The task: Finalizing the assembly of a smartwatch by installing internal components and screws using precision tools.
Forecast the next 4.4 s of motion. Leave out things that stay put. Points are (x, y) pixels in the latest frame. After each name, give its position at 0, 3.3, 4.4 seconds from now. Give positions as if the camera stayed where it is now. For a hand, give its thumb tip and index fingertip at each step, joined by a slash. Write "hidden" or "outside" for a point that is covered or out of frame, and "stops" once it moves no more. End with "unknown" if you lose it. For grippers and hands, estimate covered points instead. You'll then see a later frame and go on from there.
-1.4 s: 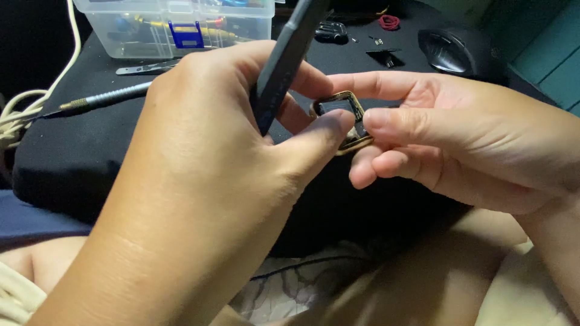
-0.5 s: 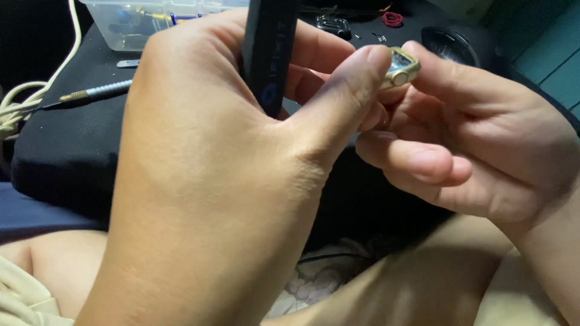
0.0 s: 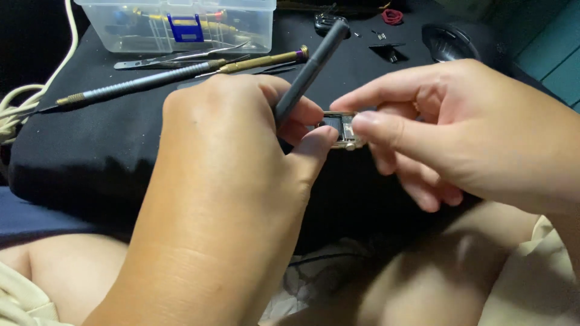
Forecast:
black iFixit pry knife: (306, 77) hidden (276, 91)
curved metal tweezers: (177, 59) (293, 104) (289, 109)
small black watch battery: (333, 126) (337, 120) (335, 110)
left hand: (330, 130)/(329, 132) (167, 88)/(171, 136) (269, 100)/(284, 152)
right hand: (357, 123)/(328, 120) (347, 143)/(333, 111) (341, 121)/(359, 118)

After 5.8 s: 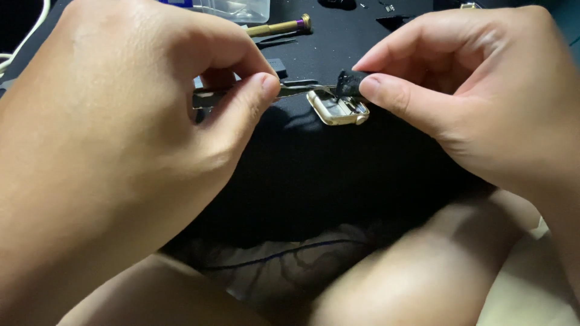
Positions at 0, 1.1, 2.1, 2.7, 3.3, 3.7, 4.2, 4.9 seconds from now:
gold smartwatch case: (338, 108) (337, 111) (348, 116) (349, 115) (339, 102) stops
curved metal tweezers: (267, 90) (154, 60) stops
small black watch battery: (353, 83) (344, 84) (342, 87) (342, 85) (379, 59) (366, 87) (378, 58) hidden
left hand: (181, 96)/(185, 108) (307, 102)/(298, 109) (335, 106)/(326, 120) (330, 105)/(324, 115) (353, 128)/(335, 81) (359, 125)/(321, 104) (359, 124)/(315, 108) (359, 134)/(312, 119)
right hand: (356, 85)/(359, 72) (358, 81)/(328, 83) (349, 99)/(330, 92) (347, 89)/(327, 94) (368, 75)/(369, 56) (380, 98)/(373, 66) (384, 60)/(390, 44) (358, 123)/(339, 75)

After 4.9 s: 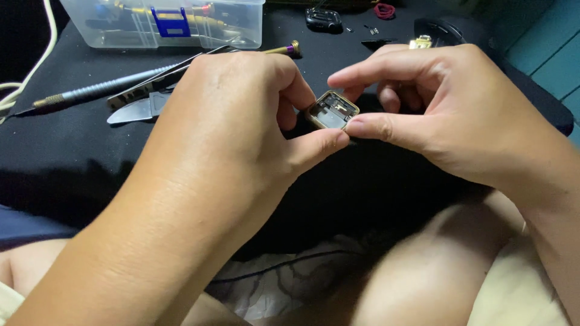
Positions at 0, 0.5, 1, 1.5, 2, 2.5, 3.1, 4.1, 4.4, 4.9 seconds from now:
gold smartwatch case: (333, 112) (328, 117) (329, 115) (332, 110) (329, 114) (330, 116) (330, 118) (329, 112) (336, 119) (346, 129)
left hand: (348, 140)/(305, 127) (338, 140)/(309, 88) (333, 149)/(325, 103) (338, 148)/(327, 97) (331, 141)/(318, 100) (322, 144)/(323, 103) (330, 144)/(314, 107) (325, 143)/(314, 131) (316, 132)/(311, 113) (337, 127)/(317, 138)
right hand: (348, 130)/(329, 87) (346, 114)/(334, 81) (343, 142)/(326, 90) (342, 140)/(333, 87) (336, 143)/(322, 100) (337, 141)/(328, 101) (339, 140)/(330, 105) (335, 142)/(342, 89) (332, 150)/(359, 91) (334, 158)/(338, 121)

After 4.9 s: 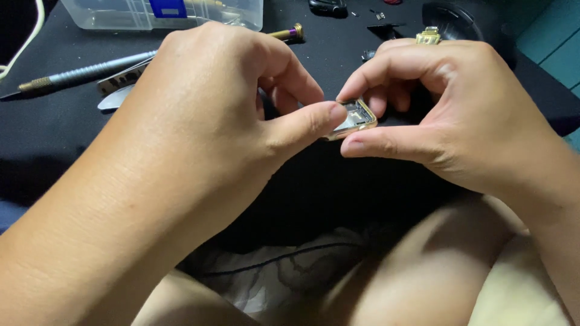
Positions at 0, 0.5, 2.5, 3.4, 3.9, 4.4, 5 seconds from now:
gold smartwatch case: (352, 119) (355, 112) (354, 101) (347, 104) (356, 95) (358, 91) (359, 91)
brass precision screwdriver with purple cap: (283, 34) (283, 34) (283, 34) (283, 34) (265, 25) (291, 22) (310, 19)
small clear plastic film: hidden hidden (318, 112) (218, 125) (218, 125) (218, 125) hidden
left hand: (342, 116)/(321, 127) (321, 108)/(326, 118) (205, 42)/(212, 51) (211, 23)/(198, 23) (245, 42)/(231, 42) (235, 43)/(225, 42) (223, 85)/(217, 85)
right hand: (337, 149)/(342, 110) (339, 142)/(355, 102) (441, 112)/(472, 93) (361, 120)/(363, 103) (365, 117)/(373, 95) (361, 110)/(371, 88) (363, 111)/(377, 92)

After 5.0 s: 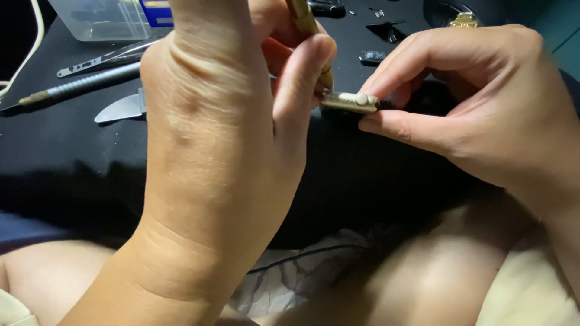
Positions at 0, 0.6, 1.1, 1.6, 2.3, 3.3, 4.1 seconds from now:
gold smartwatch case: (350, 101) (352, 101) (355, 105) (353, 103) (352, 110) (339, 111) (338, 119)
brass precision screwdriver with purple cap: (305, 23) (327, 25) (347, 19) (341, 18) (321, 30) (277, 5) outside
left hand: (221, 91)/(216, 91) (232, 99)/(228, 100) (234, 97)/(231, 99) (237, 100)/(234, 103) (246, 91)/(246, 95) outside/(279, 3) outside
right hand: (355, 121)/(368, 103) (361, 121)/(372, 98) (362, 126)/(373, 105) (368, 124)/(372, 101) (359, 129)/(366, 115) (352, 134)/(360, 121) (352, 145)/(358, 106)

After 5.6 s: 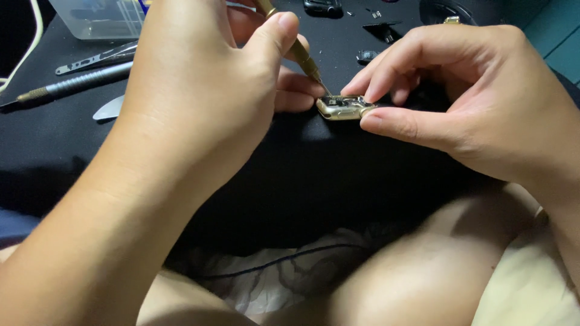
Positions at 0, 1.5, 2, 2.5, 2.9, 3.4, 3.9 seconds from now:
left hand: (288, 16)/(290, 25) (279, 8)/(289, 31) (275, 20)/(290, 44) (271, 19)/(285, 33) (274, 23)/(292, 37) (280, 24)/(294, 54) (285, 16)/(293, 25)
right hand: (360, 121)/(371, 104) (357, 123)/(373, 95) stops

